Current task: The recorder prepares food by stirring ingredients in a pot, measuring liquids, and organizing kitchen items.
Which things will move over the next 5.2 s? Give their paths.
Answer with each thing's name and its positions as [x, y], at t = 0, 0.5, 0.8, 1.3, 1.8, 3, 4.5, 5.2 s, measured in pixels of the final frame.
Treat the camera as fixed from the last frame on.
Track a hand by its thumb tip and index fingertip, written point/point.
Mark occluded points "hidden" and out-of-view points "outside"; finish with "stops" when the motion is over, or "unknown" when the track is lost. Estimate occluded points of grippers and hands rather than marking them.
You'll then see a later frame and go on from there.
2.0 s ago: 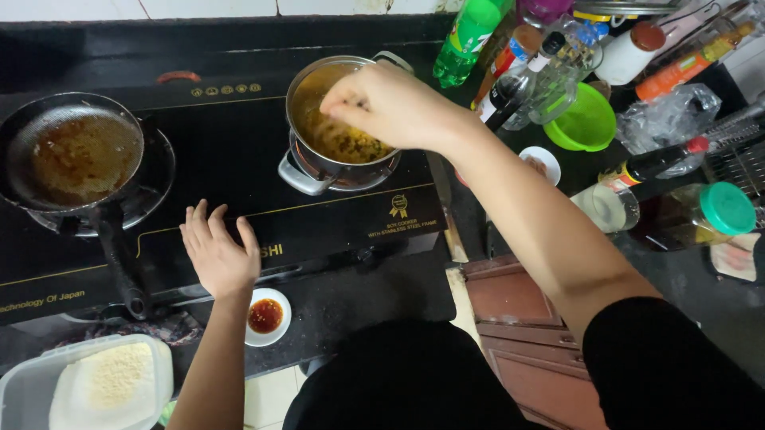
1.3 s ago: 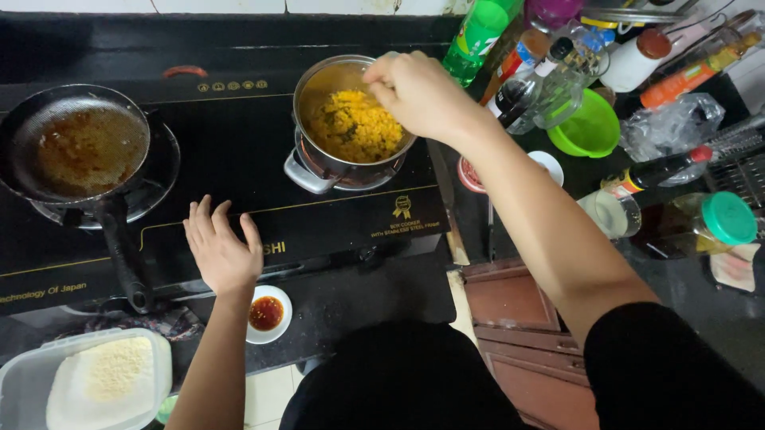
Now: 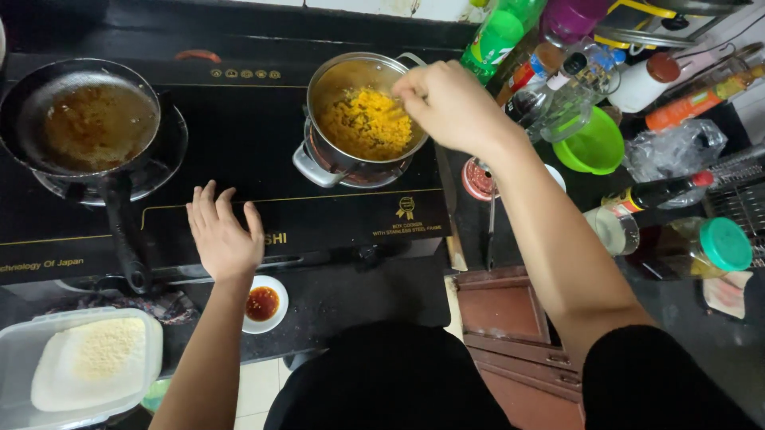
pair of wooden chopsticks: [394, 98] [365, 101] [370, 106] [388, 107] [369, 121] [408, 125] [399, 144] [369, 139]
left hand: [249, 203]/[229, 189] [253, 205]/[233, 190] [253, 208]/[233, 192] [248, 209]/[229, 195] [249, 210]/[229, 195] [248, 212]/[227, 198] [253, 214]/[234, 199] [252, 220]/[233, 206]
right hand: [399, 94]/[391, 90] [376, 93]/[367, 88] [378, 105]/[365, 96] [399, 102]/[394, 88] [384, 125]/[378, 110] [415, 133]/[409, 118] [407, 143]/[401, 132] [383, 135]/[375, 126]

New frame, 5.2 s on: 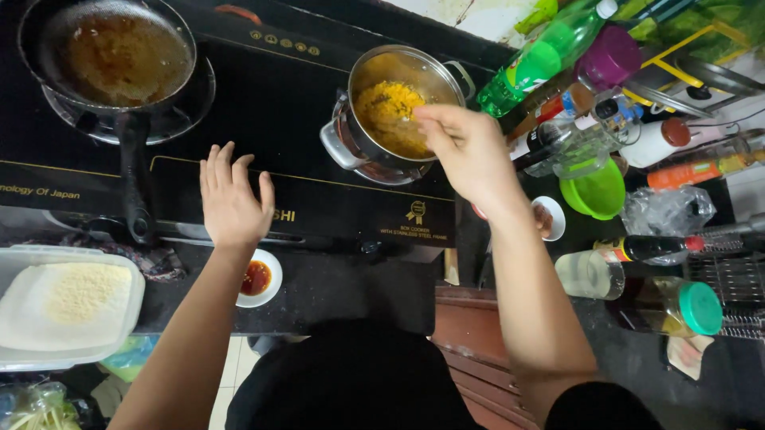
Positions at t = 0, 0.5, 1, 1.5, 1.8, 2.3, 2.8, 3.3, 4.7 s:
pair of wooden chopsticks: [414, 124] [413, 119] [446, 95] [438, 96] [459, 81] [444, 86] [475, 104] [469, 108] [423, 95]
left hand: [265, 175]/[247, 155] [266, 171]/[249, 152] [263, 167]/[244, 148] [265, 166]/[247, 148] [266, 164]/[248, 144] [266, 161]/[248, 141] [263, 162]/[246, 143] [267, 159]/[250, 141] [270, 163]/[255, 145]
right hand: [430, 124]/[423, 111] [438, 110]/[427, 96] [451, 95]/[444, 87] [459, 90]/[450, 78] [466, 84]/[458, 72] [451, 80]/[444, 68] [480, 80]/[472, 75] [486, 88]/[475, 77] [436, 93]/[426, 82]

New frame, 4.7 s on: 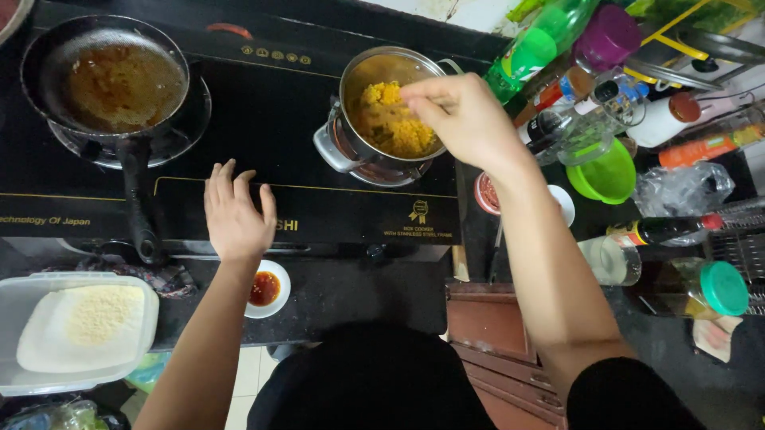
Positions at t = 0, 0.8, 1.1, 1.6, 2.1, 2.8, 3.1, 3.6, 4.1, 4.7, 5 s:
pair of wooden chopsticks: [404, 107] [449, 117] [449, 108] [433, 125] [420, 100] [438, 140] [460, 132] [418, 127] [413, 115] [416, 122] [411, 128]
right hand: [416, 104]/[406, 94] [459, 96]/[453, 96] [449, 100]/[448, 101] [440, 115]/[431, 110] [435, 97]/[432, 93] [458, 146]/[454, 133] [483, 142]/[481, 128] [423, 135]/[417, 122] [420, 125]/[414, 114] [433, 129]/[429, 119] [429, 128]/[422, 116]

